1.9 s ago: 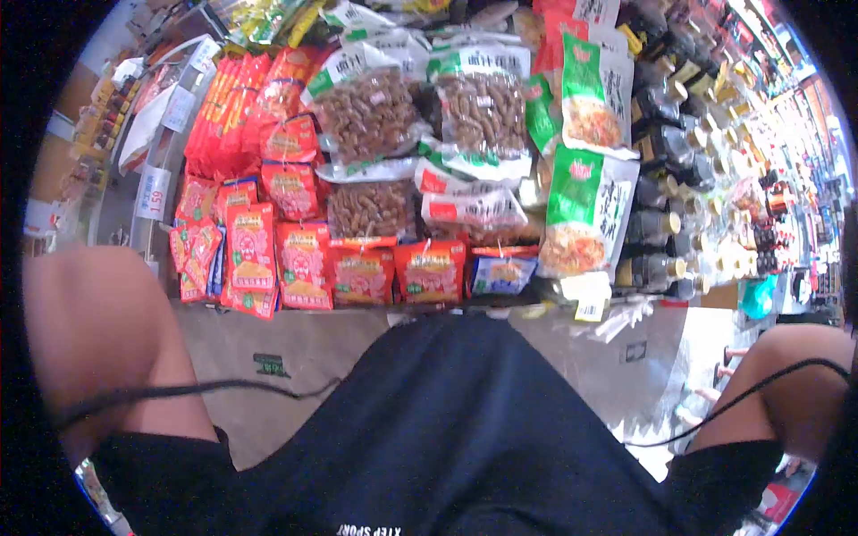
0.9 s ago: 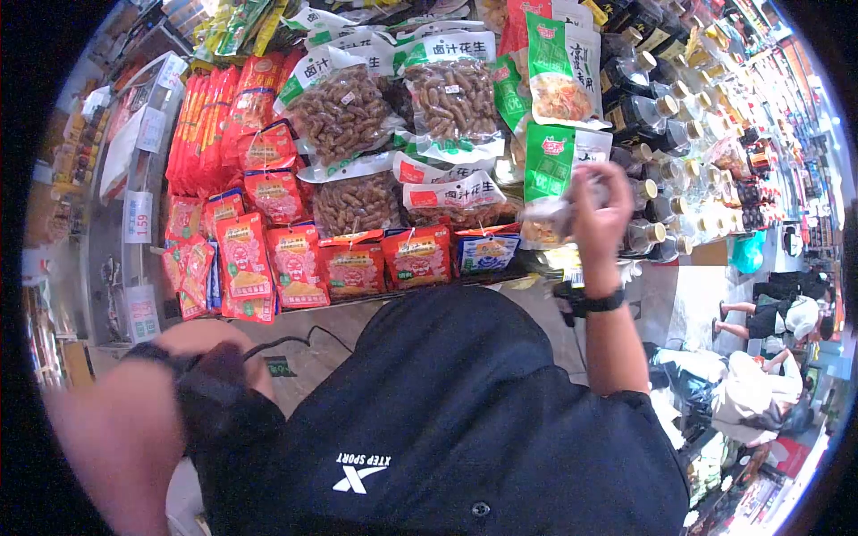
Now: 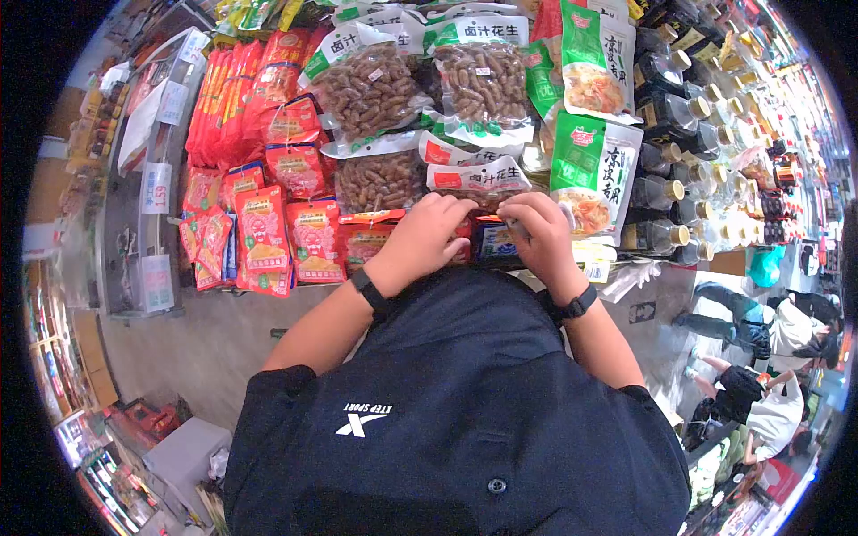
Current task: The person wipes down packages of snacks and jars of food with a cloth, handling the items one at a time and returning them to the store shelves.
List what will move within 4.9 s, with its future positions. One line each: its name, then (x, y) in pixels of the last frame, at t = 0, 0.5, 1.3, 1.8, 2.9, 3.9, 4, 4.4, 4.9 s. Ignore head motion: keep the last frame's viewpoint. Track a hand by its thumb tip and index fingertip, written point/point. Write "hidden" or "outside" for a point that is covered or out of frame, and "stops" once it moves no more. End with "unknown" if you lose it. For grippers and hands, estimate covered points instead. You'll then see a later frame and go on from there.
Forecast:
grey wiping cloth: (517, 230) (492, 225) (488, 245) (477, 247) (394, 280) hidden hidden hidden hidden
bundle of red snack packets: (460, 244) (459, 248) (438, 265) (427, 256) (460, 220) stops
bundle of red snack packets: (366, 244) (366, 244) (366, 244) (366, 244) (313, 269) (380, 258) (379, 257) (374, 256) (364, 250)
left hand: (464, 240)/(470, 206) (443, 241)/(457, 220) (430, 263)/(442, 240) (396, 248)/(383, 199) (343, 276)/(329, 243) (388, 251)/(363, 227) (398, 253)/(367, 225) (359, 222)/(363, 226) (367, 248)/(347, 218)
right hand: (511, 222)/(506, 210) (489, 230)/(478, 209) (473, 251)/(470, 234) (466, 248)/(460, 223) (372, 295)/(376, 246) (403, 255)/(406, 238) (403, 252)/(405, 235) (401, 254)/(410, 236) (400, 251)/(407, 221)

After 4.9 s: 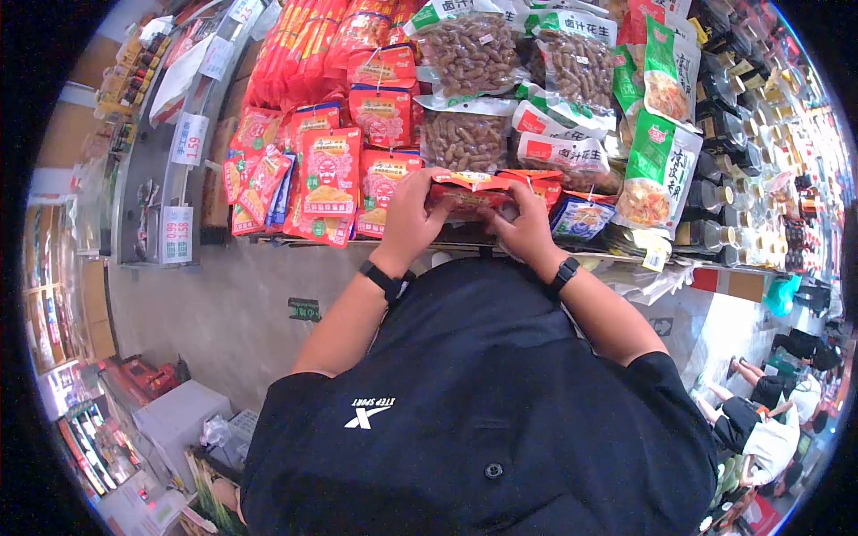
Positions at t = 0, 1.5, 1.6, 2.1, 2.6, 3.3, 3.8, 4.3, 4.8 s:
grey wiping cloth: hidden (494, 187) (496, 188) (501, 188) (509, 182) hidden hidden (525, 214) (522, 214)
bundle of red and blue snack packets: (381, 117) (381, 117) (381, 117) (388, 117) (465, 167) (477, 148) (504, 146) (500, 130) (492, 131)
left hand: (455, 200)/(439, 167) (395, 111)/(374, 73) (395, 118)/(377, 76) (375, 121)/(376, 102) (444, 124)/(451, 117) (488, 152)/(456, 110) (509, 148)/(477, 106) (501, 149)/(473, 110) (489, 152)/(462, 115)
right hand: (484, 211)/(494, 183) (473, 182)/(472, 158) (475, 185)/(475, 165) (478, 187)/(479, 168) (478, 216)/(502, 122) (488, 167)/(495, 141) (500, 169)/(506, 142) (502, 167)/(505, 143) (497, 173)/(501, 146)

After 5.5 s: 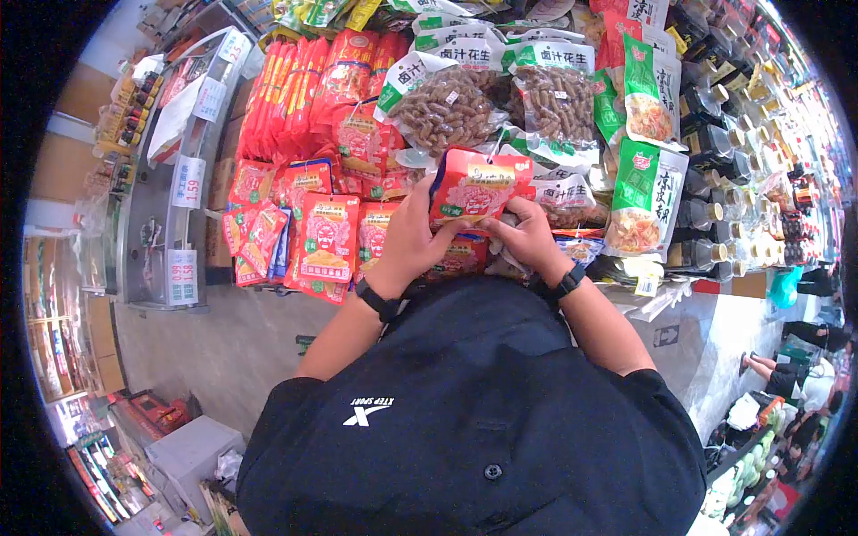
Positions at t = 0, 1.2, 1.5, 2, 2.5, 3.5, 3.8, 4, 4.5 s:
grey wiping cloth: (507, 255) (438, 234) (442, 238) (504, 208) (550, 226) (576, 225) (573, 222) (574, 220) (595, 238)
bundle of red and blue snack packets: (479, 189) (369, 161) stops
peanut bag with green and white label: (554, 103) (554, 103) (554, 103) (554, 103) (554, 103) (565, 103) (567, 109) (573, 111) (563, 151)
left hand: (462, 219)/(436, 173) (369, 189)/(334, 159) (379, 190)/(338, 160) (385, 186)/(368, 164) (473, 243)/(474, 212) (548, 105)/(499, 86) (555, 113)/(522, 96) (558, 119)/(523, 100) (529, 145)/(505, 126)
right hand: (483, 222)/(484, 207) (391, 190)/(406, 143) (396, 191)/(406, 151) (491, 166)/(496, 161) (560, 206)/(565, 210) (584, 202)/(587, 204) (579, 200)/(582, 202) (580, 196)/(583, 200) (596, 193)/(593, 176)

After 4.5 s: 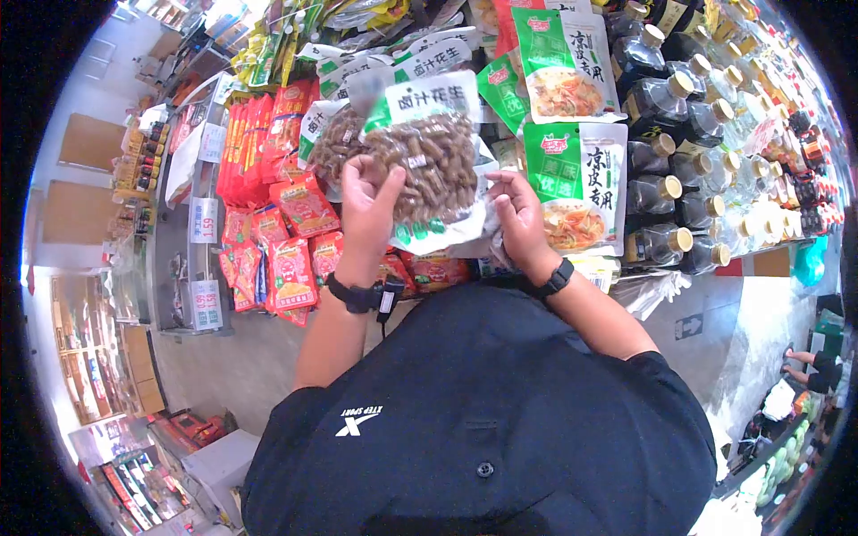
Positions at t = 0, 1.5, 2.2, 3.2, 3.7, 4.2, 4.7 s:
grey wiping cloth: (499, 244) (509, 230) (507, 235) (506, 230) (499, 225) (491, 240) (486, 239)
peanut bag with green and white label: (428, 163) (450, 201) (445, 207) (452, 201) (430, 163) (450, 100) (448, 104)
left hand: (397, 167)/(378, 154) (425, 179)/(433, 165) (409, 157)/(403, 158) (410, 178)/(400, 166) (428, 185)/(403, 158) (457, 117)/(422, 97) (460, 169)/(421, 119)
right hand: (488, 195)/(492, 177) (476, 185)/(479, 173) (470, 200)/(472, 185) (473, 199)/(477, 182) (473, 182)/(482, 148) (463, 193)/(475, 140) (463, 195)/(473, 143)

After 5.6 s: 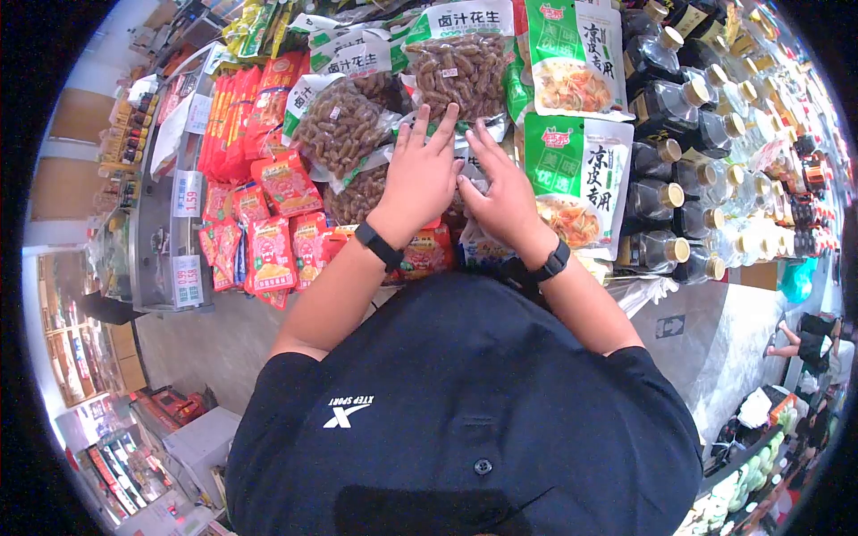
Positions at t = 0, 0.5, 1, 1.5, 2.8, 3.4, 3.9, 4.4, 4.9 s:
grey wiping cloth: (476, 221) (472, 188) (510, 225) (587, 246) (539, 239) (532, 231) stops
green and white noodle seasoning pouch: (578, 186) (578, 186) (578, 186) (576, 184) (498, 147) (482, 154) (482, 158) (474, 161) (466, 126)
left hand: (456, 163)/(451, 126) (453, 191)/(462, 141) (459, 208)/(461, 188) (476, 228)/(483, 197) (468, 155)/(482, 146) (470, 189)/(470, 173) (474, 205)/(472, 183) (462, 189)/(464, 178) (461, 173)/(453, 154)
right hand: (462, 180)/(470, 133) (468, 185)/(469, 135) (507, 187)/(508, 149) (586, 197)/(626, 167) (519, 193)/(532, 162) (505, 188)/(512, 172) (503, 192)/(510, 173) (499, 193)/(509, 178) (504, 192)/(508, 188)

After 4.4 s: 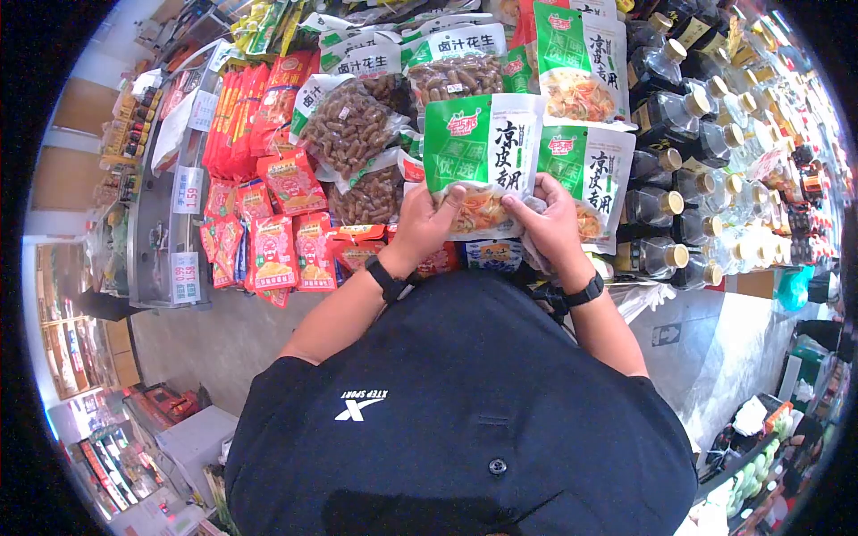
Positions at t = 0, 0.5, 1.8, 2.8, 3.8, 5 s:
grey wiping cloth: (534, 234) (535, 234) (588, 168) (518, 190) (519, 228) (514, 223)
green and white noodle seasoning pouch: (481, 165) (476, 131) (590, 61) (583, 71) stops
peanut bag with red and white label: (457, 209) (457, 209) (457, 209) (457, 209) (457, 208) (461, 182)
left hand: (469, 192)/(470, 181) (469, 176)/(461, 158) (565, 115)/(537, 74) (406, 204)/(394, 179) (419, 197)/(425, 190) (450, 175)/(441, 161)
right hand: (504, 198)/(513, 183) (509, 197)/(513, 193) (593, 131)/(610, 117) (502, 157)/(516, 146) (490, 220)/(495, 196) (494, 176)/(507, 157)

